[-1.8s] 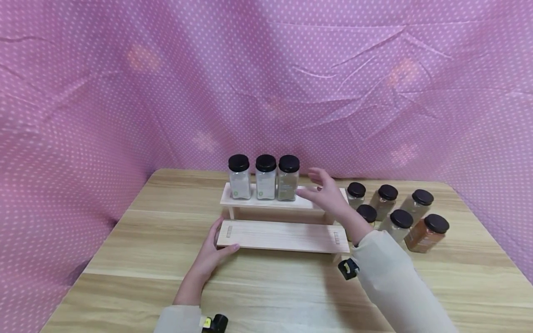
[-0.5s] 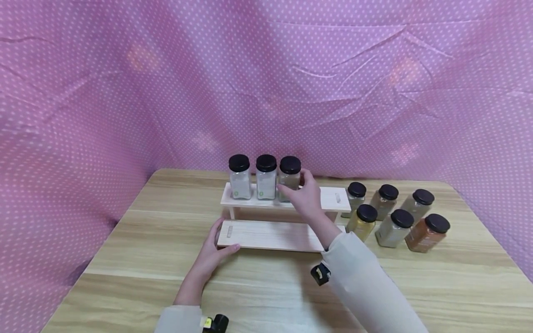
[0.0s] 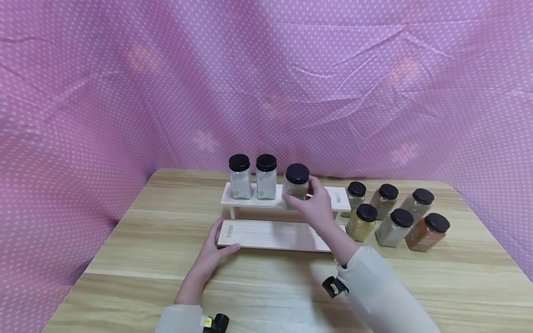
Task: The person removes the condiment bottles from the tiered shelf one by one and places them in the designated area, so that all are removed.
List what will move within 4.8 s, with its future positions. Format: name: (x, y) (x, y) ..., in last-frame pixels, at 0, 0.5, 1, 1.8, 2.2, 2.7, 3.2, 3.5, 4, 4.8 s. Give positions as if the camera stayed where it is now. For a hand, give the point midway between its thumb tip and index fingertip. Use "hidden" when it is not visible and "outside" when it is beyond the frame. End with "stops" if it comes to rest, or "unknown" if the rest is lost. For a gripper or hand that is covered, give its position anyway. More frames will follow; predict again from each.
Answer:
black-lidded jar of olive-brown spice: (295, 187) (315, 208) (348, 229) (378, 251) (377, 253) (374, 257) stops
right hand: (288, 187) (308, 210) (339, 230) (369, 252) (369, 254) (367, 256) (366, 256) (368, 253) (375, 231) (327, 194)

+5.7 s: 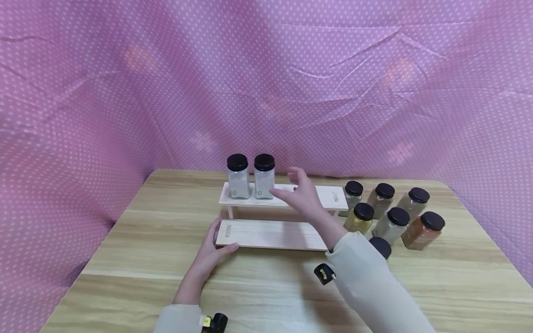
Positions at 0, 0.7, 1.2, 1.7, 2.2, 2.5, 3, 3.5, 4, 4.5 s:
black-lidded jar of white seasoning: (264, 177) (264, 177) (265, 178) (276, 186) (289, 199) (307, 209) (352, 222) (395, 232) (425, 238) (429, 251)
right hand: (275, 179) (257, 174) (256, 174) (266, 183) (280, 196) (298, 207) (341, 219) (385, 229) (415, 234) (418, 247)

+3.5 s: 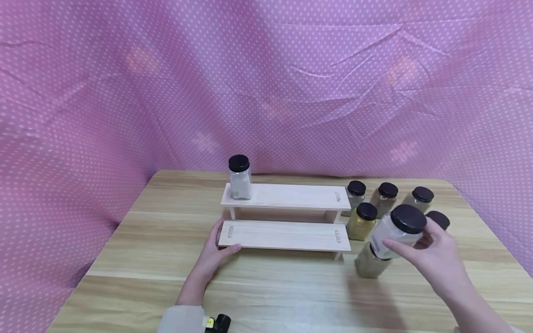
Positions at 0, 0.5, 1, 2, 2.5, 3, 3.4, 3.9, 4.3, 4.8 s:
black-lidded jar of white seasoning: (398, 232) (429, 238) (433, 251) (418, 261) stops
right hand: (388, 229) (419, 234) (422, 247) (408, 258) (405, 260) (403, 259) (405, 258) (416, 245) (420, 227) (400, 194)

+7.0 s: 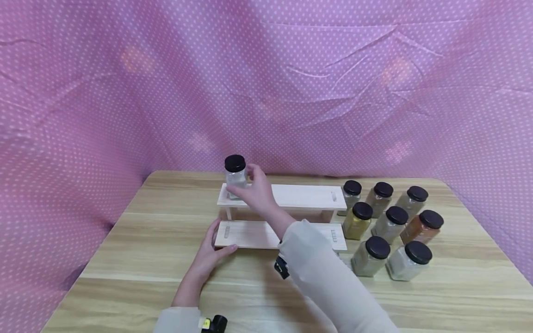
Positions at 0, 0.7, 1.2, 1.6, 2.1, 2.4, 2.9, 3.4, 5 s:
black-lidded jar of white seasoning: (236, 178) (236, 178) (236, 179) (238, 180) (254, 175) (268, 173) (308, 175) (353, 183) (466, 227)
right hand: (234, 175) (231, 174) (230, 175) (232, 176) (246, 172) (261, 171) (303, 171) (348, 180) (461, 225)

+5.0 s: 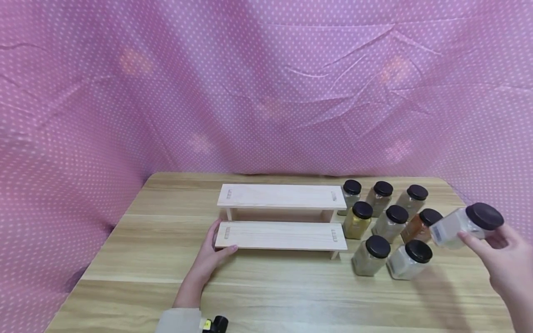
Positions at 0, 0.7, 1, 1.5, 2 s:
black-lidded jar of white seasoning: (466, 226) (458, 252) (455, 257) (451, 263) hidden
right hand: (461, 223) (453, 251) (449, 255) (446, 261) unknown

